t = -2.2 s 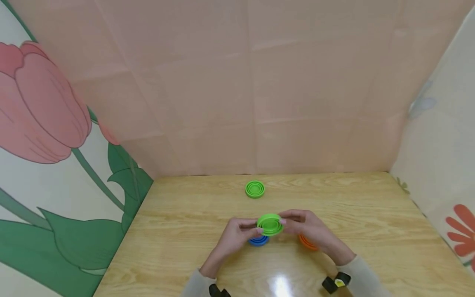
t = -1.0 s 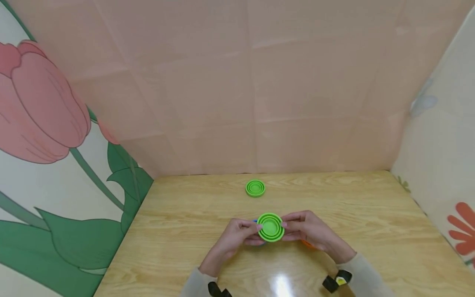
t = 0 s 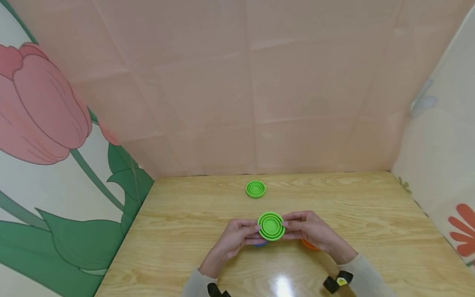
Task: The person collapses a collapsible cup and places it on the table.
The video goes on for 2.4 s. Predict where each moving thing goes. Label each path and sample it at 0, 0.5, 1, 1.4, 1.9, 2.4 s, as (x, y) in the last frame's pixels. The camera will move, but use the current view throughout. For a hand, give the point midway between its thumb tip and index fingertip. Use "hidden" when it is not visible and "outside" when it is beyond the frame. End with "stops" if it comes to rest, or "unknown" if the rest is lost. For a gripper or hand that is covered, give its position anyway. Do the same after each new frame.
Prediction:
green collapsible cup: (271, 226) (275, 220) (285, 205) (293, 197) (300, 190) hidden
left hand: (271, 227) (275, 220) (285, 204) (294, 199) (301, 190) unknown
right hand: (289, 224) (293, 218) (304, 203) (312, 197) (316, 189) unknown

